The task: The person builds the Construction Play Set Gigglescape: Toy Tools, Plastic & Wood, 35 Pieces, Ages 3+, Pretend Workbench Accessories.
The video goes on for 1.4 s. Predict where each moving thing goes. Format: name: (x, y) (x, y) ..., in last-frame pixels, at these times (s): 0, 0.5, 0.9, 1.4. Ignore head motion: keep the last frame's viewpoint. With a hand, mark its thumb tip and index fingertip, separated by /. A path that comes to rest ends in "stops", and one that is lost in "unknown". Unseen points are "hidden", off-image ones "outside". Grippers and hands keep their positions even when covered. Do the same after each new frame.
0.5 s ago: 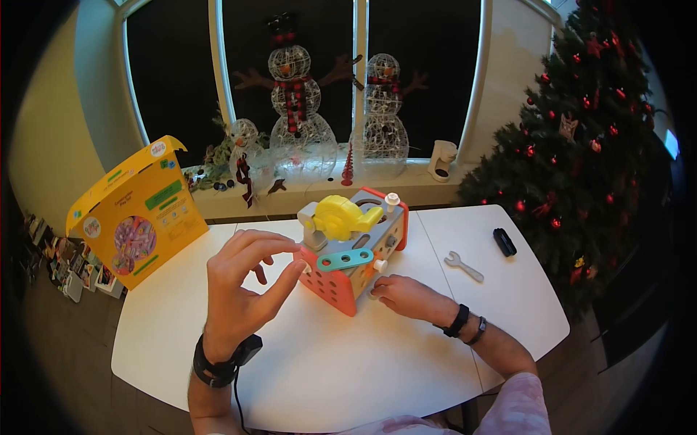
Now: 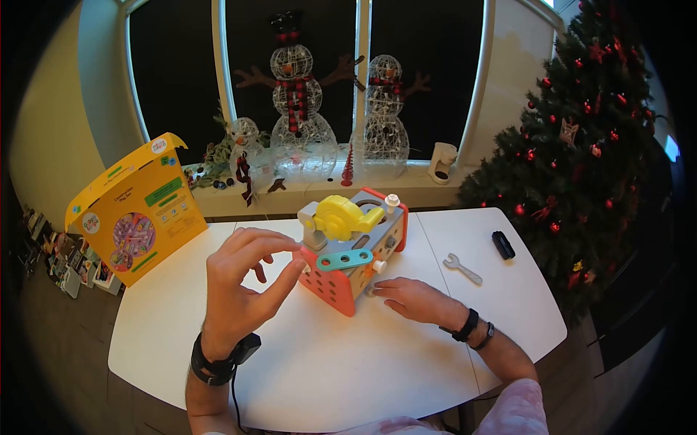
gray toy wrench: (463, 269) (463, 269) (445, 265) (421, 261)
right hand: (388, 301)/(377, 290) (402, 290)/(392, 276) (449, 266)/(444, 255) (430, 255)/(430, 245)

